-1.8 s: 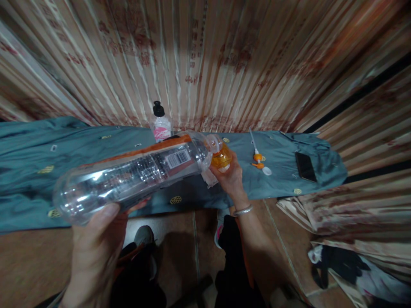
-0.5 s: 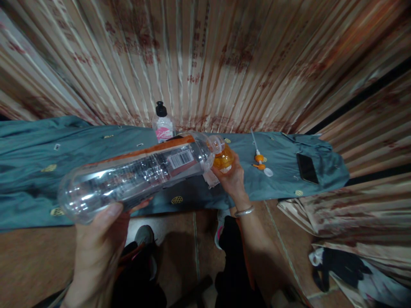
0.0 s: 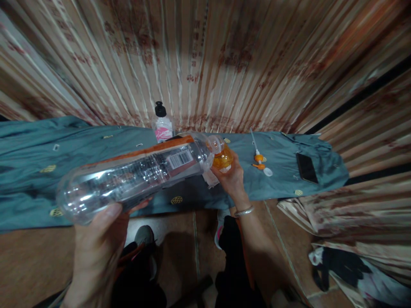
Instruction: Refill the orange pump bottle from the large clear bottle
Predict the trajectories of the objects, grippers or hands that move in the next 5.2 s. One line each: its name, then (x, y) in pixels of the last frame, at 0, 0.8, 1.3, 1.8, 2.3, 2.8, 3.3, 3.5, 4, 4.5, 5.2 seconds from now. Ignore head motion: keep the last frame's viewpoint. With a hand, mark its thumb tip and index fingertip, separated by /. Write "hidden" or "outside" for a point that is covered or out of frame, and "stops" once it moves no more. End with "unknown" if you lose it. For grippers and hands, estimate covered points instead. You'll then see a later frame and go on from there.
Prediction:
left hand: (126, 194)/(97, 162) (128, 194)/(86, 158) (128, 194)/(87, 158) (127, 193)/(89, 158) (128, 195)/(95, 160) (130, 196)/(94, 160) (130, 195)/(99, 159) (131, 197)/(95, 157) (130, 197)/(98, 162) (131, 196)/(91, 160) (128, 196)/(92, 161)

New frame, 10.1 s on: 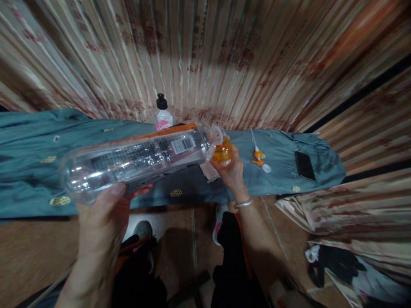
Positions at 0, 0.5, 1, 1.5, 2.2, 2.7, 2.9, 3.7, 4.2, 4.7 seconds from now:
large clear plastic bottle: (142, 160) (142, 160) (142, 160) (142, 160) (143, 160) (143, 159) (143, 159) (150, 152) (160, 146) (165, 149)
left hand: (133, 178)/(92, 142) (135, 178)/(92, 141) (132, 177)/(91, 142) (134, 177)/(95, 142) (134, 176)/(102, 143) (130, 177)/(111, 153) (128, 179)/(119, 166) (129, 167)/(125, 150) (142, 159)/(129, 136) (145, 165)/(135, 146)

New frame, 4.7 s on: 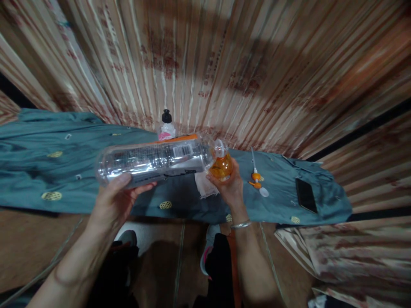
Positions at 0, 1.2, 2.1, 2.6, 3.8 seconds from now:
large clear plastic bottle: (159, 160) (152, 166) (150, 167) (147, 167) (145, 167)
left hand: (135, 173)/(133, 153) (129, 184)/(121, 157) (123, 185)/(119, 157) (125, 184)/(123, 160) (128, 185)/(124, 182)
right hand: (208, 175)/(228, 157) (206, 174)/(222, 163) stops

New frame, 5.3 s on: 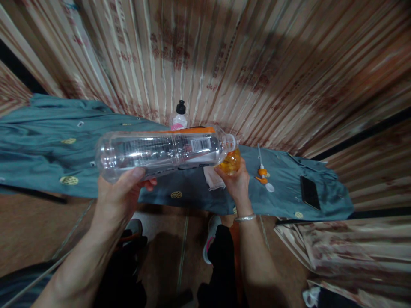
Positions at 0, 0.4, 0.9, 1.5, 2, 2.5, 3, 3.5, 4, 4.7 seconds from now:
left hand: (148, 168)/(146, 170) (148, 169)/(147, 171) (148, 169)/(145, 169) (149, 169)/(145, 166) (149, 169)/(146, 167) (151, 168)/(147, 170) (151, 168)/(147, 169) (150, 168)/(147, 167) (147, 168)/(145, 149) unknown

